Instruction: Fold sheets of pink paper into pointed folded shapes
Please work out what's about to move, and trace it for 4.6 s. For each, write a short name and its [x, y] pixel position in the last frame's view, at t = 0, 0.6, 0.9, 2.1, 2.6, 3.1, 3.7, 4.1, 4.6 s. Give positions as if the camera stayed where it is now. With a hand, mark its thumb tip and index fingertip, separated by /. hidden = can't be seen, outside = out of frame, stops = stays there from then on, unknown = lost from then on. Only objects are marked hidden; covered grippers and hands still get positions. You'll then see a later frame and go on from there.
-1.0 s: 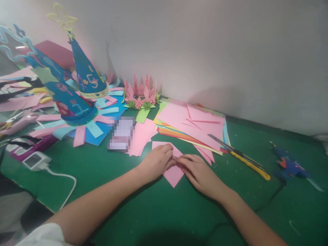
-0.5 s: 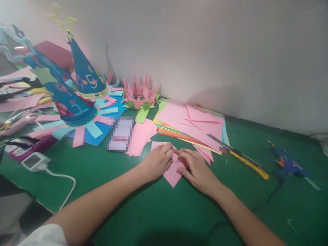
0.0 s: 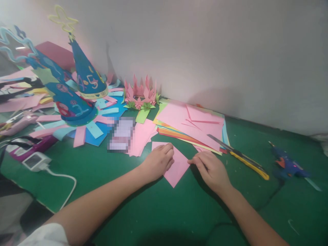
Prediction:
pink paper being folded: [173, 164] [173, 164] [173, 165] [167, 161] [170, 164] stops
left hand: [174, 158]/[172, 160] [173, 159]/[173, 160] [172, 158]/[172, 160] [164, 148]/[164, 135] [160, 152]/[167, 149] [172, 157]/[170, 158] [172, 157]/[169, 161] [169, 159]/[170, 159] [168, 160]/[174, 155]
right hand: [196, 158]/[192, 164] [178, 165]/[175, 151] [174, 165]/[172, 146] [174, 163]/[173, 156] [177, 165]/[167, 162] [178, 163]/[174, 162] [178, 163]/[175, 161] [179, 163]/[175, 161] [178, 164]/[171, 161]

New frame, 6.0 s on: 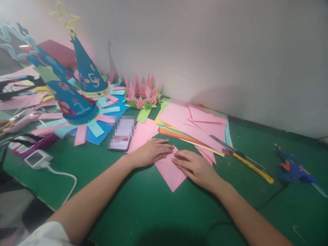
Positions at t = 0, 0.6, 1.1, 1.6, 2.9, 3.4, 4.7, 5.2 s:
pink paper being folded: [172, 167] [172, 168] [172, 167] [172, 167] [177, 167] [178, 167] stops
left hand: [167, 156]/[176, 152] [161, 155]/[174, 152] [156, 157]/[172, 152] [159, 153]/[173, 152] [176, 159]/[174, 156] stops
right hand: [179, 165]/[171, 162] [179, 165]/[170, 162] [180, 166]/[170, 162] [180, 165]/[170, 162] [186, 151]/[183, 148] [187, 151]/[182, 149] [186, 155]/[180, 154] [188, 156]/[179, 154]

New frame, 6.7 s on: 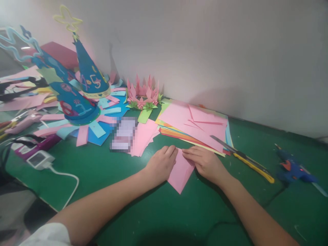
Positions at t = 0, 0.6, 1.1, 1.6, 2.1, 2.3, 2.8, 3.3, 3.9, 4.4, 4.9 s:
pink paper being folded: [180, 169] [180, 169] [179, 169] [179, 170] [179, 171] [179, 171] [178, 171] [178, 172] [174, 169] stops
left hand: [175, 160]/[177, 153] [174, 159]/[177, 153] [175, 160]/[177, 155] [175, 159]/[178, 153] [175, 159]/[176, 157] [175, 159]/[175, 158] [174, 160]/[176, 158] [176, 166]/[177, 153] [163, 149]/[168, 141] [162, 148]/[164, 142] [163, 151]/[166, 153]
right hand: [193, 156]/[181, 157] [185, 153]/[183, 151] [185, 153]/[183, 152] [182, 155]/[183, 155] [184, 155]/[184, 164] [183, 158]/[179, 162] [182, 156]/[178, 157] [181, 156]/[176, 155] [184, 157]/[177, 160] [178, 159]/[170, 154] [177, 160]/[168, 156]

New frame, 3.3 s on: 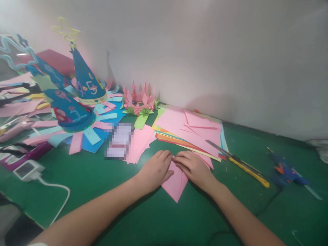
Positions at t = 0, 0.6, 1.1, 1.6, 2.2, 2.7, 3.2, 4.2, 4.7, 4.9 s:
pink paper being folded: [175, 178] [171, 176] stops
left hand: [173, 172]/[173, 159] [159, 155]/[164, 147] [158, 154]/[160, 148] [159, 157]/[163, 159] [162, 159]/[163, 163] [160, 159]/[162, 163] [159, 160]/[160, 165] stops
right hand: [177, 162]/[172, 161] [180, 163]/[173, 166] [175, 166]/[166, 160] [174, 166]/[165, 162] [176, 164]/[168, 155] stops

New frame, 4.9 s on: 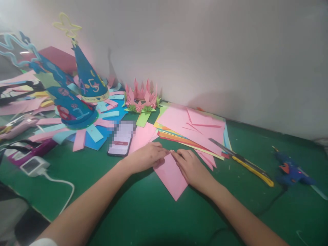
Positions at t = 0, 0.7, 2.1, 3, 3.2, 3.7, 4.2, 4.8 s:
pink paper being folded: [172, 174] [171, 174] [173, 175] [173, 175] [175, 177] [179, 179] [182, 179] [179, 161]
right hand: [179, 162]/[170, 152] [180, 162]/[170, 152] [179, 160]/[172, 150] [178, 161]/[170, 152] [179, 161]/[170, 151] [180, 161]/[171, 151] [181, 161]/[180, 146] [188, 152]/[188, 148]

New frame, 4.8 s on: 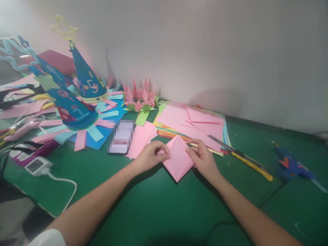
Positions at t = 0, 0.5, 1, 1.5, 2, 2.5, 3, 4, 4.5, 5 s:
pink paper being folded: [178, 159] [175, 154] [175, 150] [174, 159] [171, 161] [171, 163] [170, 160] [170, 151] stops
left hand: [170, 157]/[167, 155] [171, 155]/[169, 149] [167, 149]/[165, 141] [158, 154]/[164, 160] [168, 169]/[165, 161] [177, 187]/[173, 148] [163, 162]/[171, 156] [169, 159]/[167, 160] [160, 153]/[158, 155] [157, 153]/[155, 152]
right hand: [186, 149]/[187, 145] [184, 154]/[188, 155] [186, 152]/[185, 150] [191, 156]/[183, 158] [184, 159]/[178, 161] [173, 172]/[171, 157] [186, 157]/[173, 156] [179, 162]/[175, 159] [180, 156]/[179, 157] [181, 154]/[177, 151]

